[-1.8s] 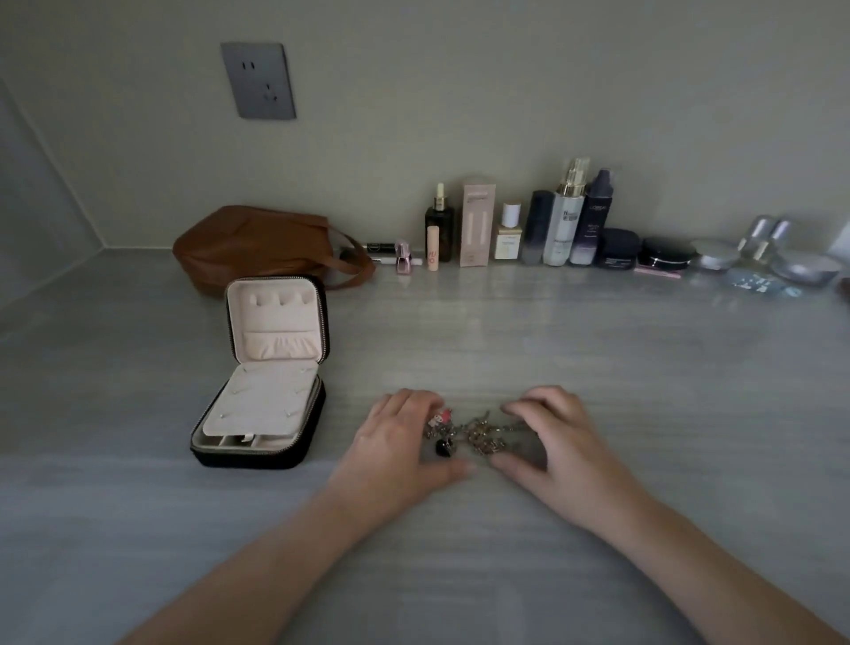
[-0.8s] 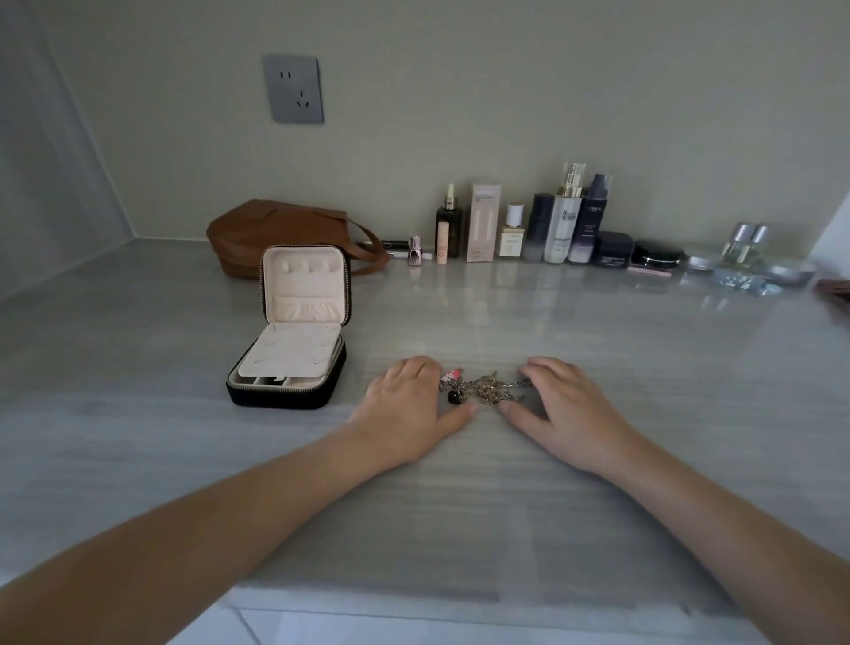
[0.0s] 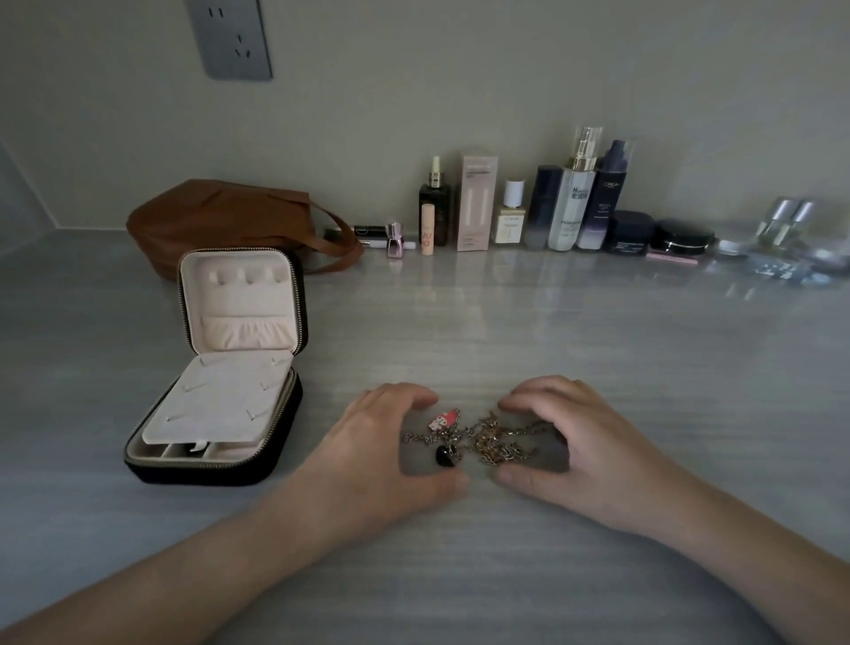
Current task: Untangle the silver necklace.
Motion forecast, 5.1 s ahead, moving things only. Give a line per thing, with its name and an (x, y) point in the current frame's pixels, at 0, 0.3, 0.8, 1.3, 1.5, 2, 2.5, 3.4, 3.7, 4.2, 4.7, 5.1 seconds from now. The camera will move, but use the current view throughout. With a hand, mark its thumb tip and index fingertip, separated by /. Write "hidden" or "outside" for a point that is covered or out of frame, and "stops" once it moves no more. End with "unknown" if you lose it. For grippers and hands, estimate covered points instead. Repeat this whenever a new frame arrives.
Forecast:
left hand: (474, 477)/(450, 399) (454, 469)/(440, 447) (433, 468)/(422, 468) (490, 463)/(485, 449) (473, 439)/(462, 441) (437, 394)/(437, 417) (434, 388)/(437, 408) (479, 434)/(477, 433) (471, 426)/(452, 414) (460, 411)/(466, 400) (461, 403)/(461, 402) (457, 402)/(454, 400)
right hand: (496, 477)/(487, 401) (505, 475)/(504, 426) (516, 460)/(523, 461) (517, 457)/(508, 449) (516, 457)/(513, 452) (530, 411)/(534, 431) (525, 390)/(527, 408) (518, 379)/(502, 390) (513, 385)/(506, 403) (510, 378)/(513, 390) (504, 385)/(507, 402) (500, 394)/(503, 406)

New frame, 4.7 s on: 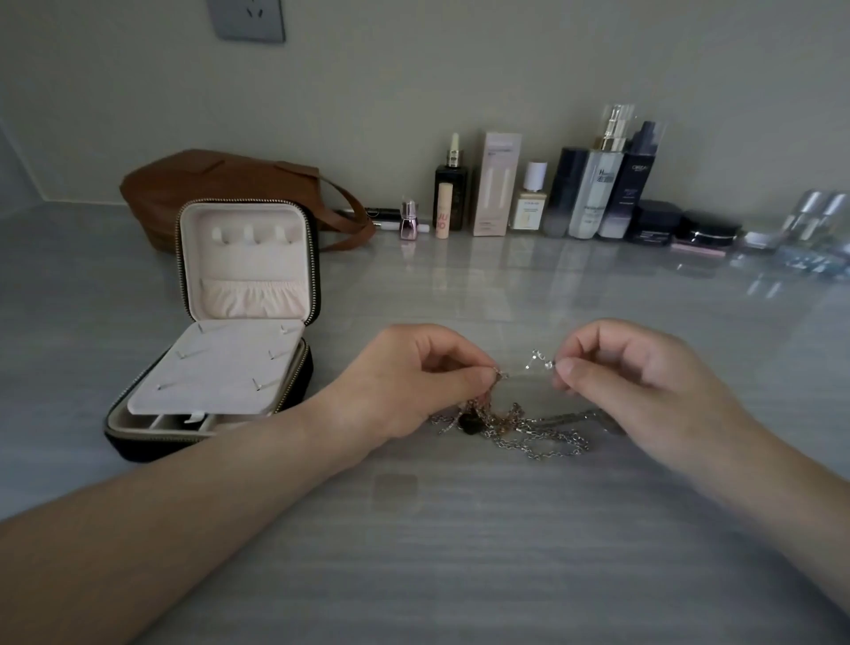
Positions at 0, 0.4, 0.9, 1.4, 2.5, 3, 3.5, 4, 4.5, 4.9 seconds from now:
left hand: (498, 380)/(500, 377) (493, 379)/(492, 374) (492, 369)/(489, 366) (498, 369)/(489, 365) (494, 356)/(495, 362) (480, 348)/(487, 351) (476, 341)/(476, 343) (467, 346)/(479, 342) (470, 359)/(502, 352) (498, 367)/(518, 389)
right hand: (547, 360)/(553, 378) (545, 369)/(551, 381) (521, 414)/(528, 418) (500, 415)/(502, 421) (531, 362)/(527, 369) (507, 393)/(505, 389) (522, 373)/(530, 378) (556, 347)/(552, 349) (560, 344)/(551, 347) (552, 350)/(546, 350)

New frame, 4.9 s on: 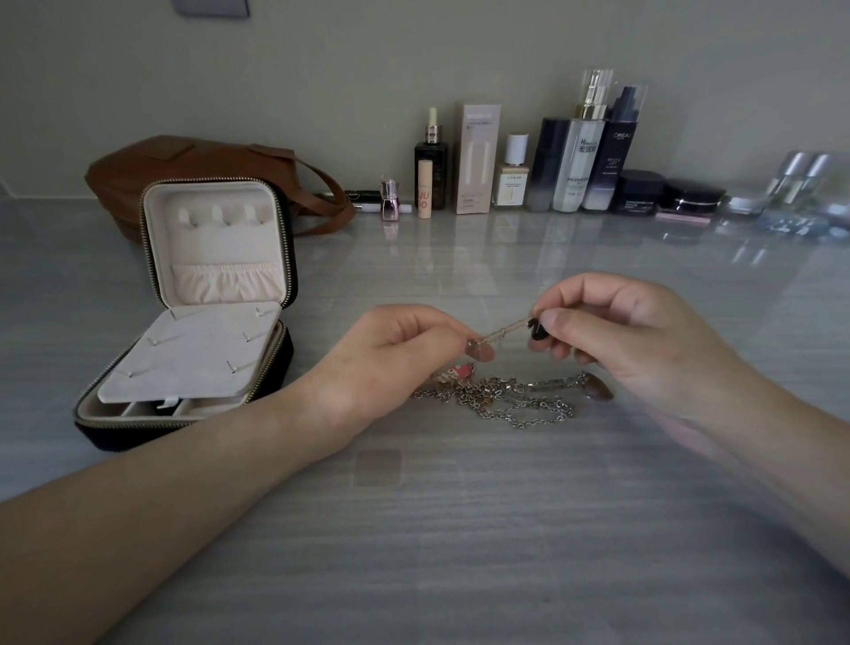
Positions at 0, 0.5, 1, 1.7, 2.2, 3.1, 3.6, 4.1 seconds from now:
left hand: (478, 338)/(498, 359) (478, 341)/(508, 348) (478, 341)/(501, 354) (476, 350)/(489, 365) (483, 351)/(497, 368) (493, 354)/(499, 354) (482, 340)/(497, 341) (482, 342)/(491, 336)
right hand: (532, 318)/(526, 318) (531, 320)/(526, 321) (496, 354)/(487, 345) (505, 336)/(511, 344) (506, 334)/(509, 350) (529, 344)/(548, 344) (532, 349)/(536, 351) (495, 360)/(496, 365)

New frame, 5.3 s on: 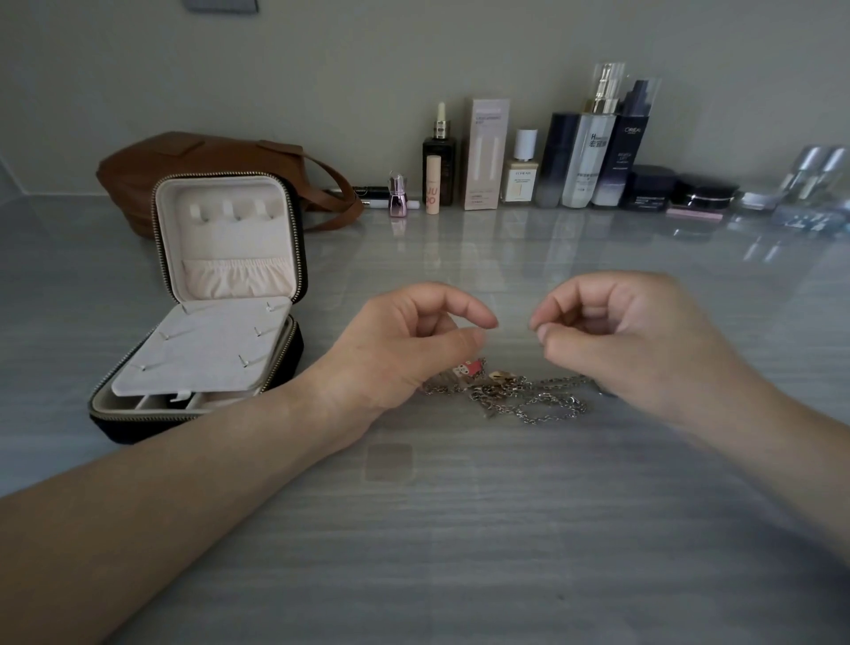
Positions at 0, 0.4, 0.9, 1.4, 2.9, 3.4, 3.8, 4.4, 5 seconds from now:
tangled silver necklaces with pendants: (497, 384) (469, 379) (480, 380) (502, 376) (490, 376) (496, 382) stops
left hand: (485, 337)/(495, 328) (481, 317)/(494, 322) (481, 310)/(493, 322) (503, 348)/(512, 341) (489, 334)/(489, 332) (510, 350)/(505, 348) (510, 358)/(502, 359) (500, 348)/(497, 347) (493, 343)/(505, 343)
right hand: (532, 335)/(527, 335) (476, 406)/(496, 397) (501, 376)/(513, 382) (532, 335)/(541, 344) (523, 354)/(521, 353) (501, 345)/(505, 352) (506, 360)/(504, 368) (507, 342)/(509, 352) (504, 343)/(508, 356)

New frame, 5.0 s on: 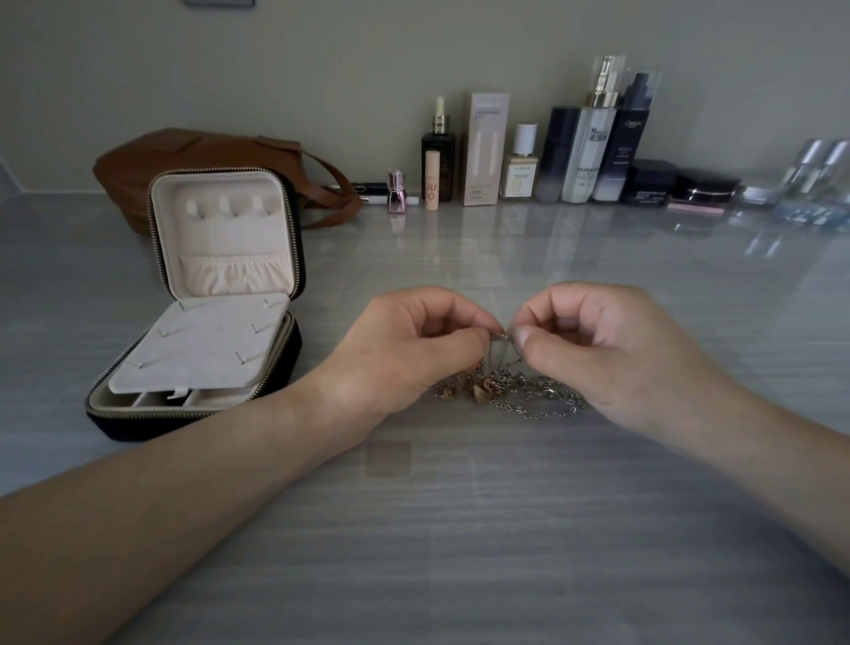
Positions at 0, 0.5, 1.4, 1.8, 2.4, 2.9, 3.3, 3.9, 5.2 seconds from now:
tangled silver necklaces with pendants: (497, 378) (493, 376) (477, 375) (493, 376) (495, 374) (493, 374) (488, 370) (494, 374) (493, 356)
left hand: (492, 339)/(504, 338) (496, 332)/(498, 334) (488, 331)/(491, 333) (480, 342)/(487, 339) (488, 343)/(488, 345) (492, 342)/(483, 338) (490, 335)/(481, 333) (491, 327)/(508, 332) (474, 328)/(481, 335)
right hand: (503, 339)/(507, 351) (498, 344)/(500, 355) (481, 384)/(481, 343) (530, 293)/(519, 319) (556, 280)/(566, 306) (550, 300)/(507, 314) (551, 299)/(486, 280) (549, 303)/(480, 266) (574, 289)/(521, 252)

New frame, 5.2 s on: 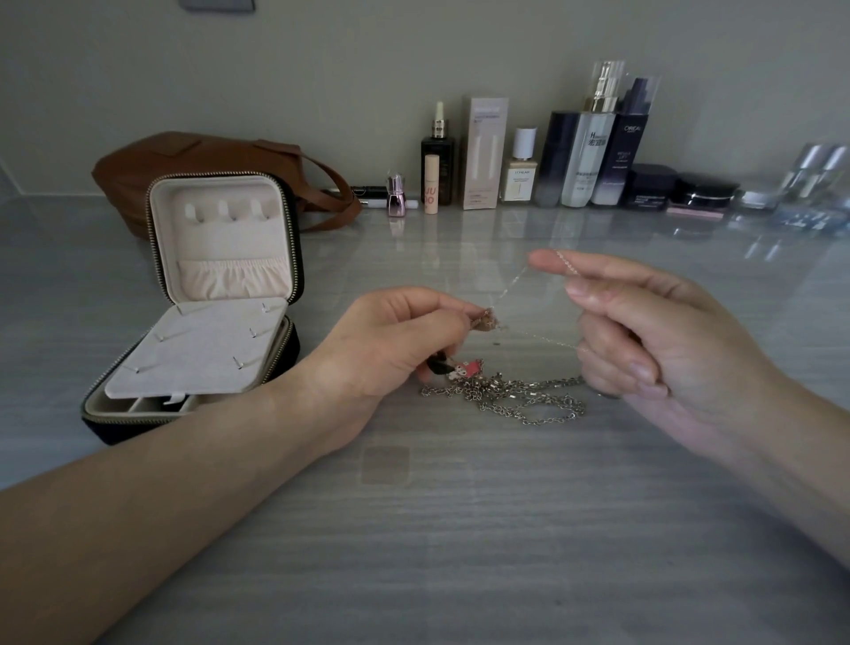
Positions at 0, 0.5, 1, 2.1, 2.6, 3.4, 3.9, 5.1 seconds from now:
tangled silver necklaces with pendants: (491, 362) (493, 356) (492, 356) (489, 357) (487, 368) (482, 381) (505, 396) (503, 392)
left hand: (472, 333)/(479, 340) (492, 317)/(494, 325) (502, 345)/(499, 356) (492, 326)/(481, 324) (490, 324)/(483, 329) (486, 335)/(475, 344) (494, 364)/(493, 366) (493, 363)/(501, 367)
right hand: (573, 295)/(519, 257) (579, 287)/(525, 249) (578, 289)/(525, 250) (568, 303)/(518, 263) (533, 307)/(517, 293) (515, 441)/(518, 396) (551, 496)/(557, 485) (522, 367)/(518, 371)

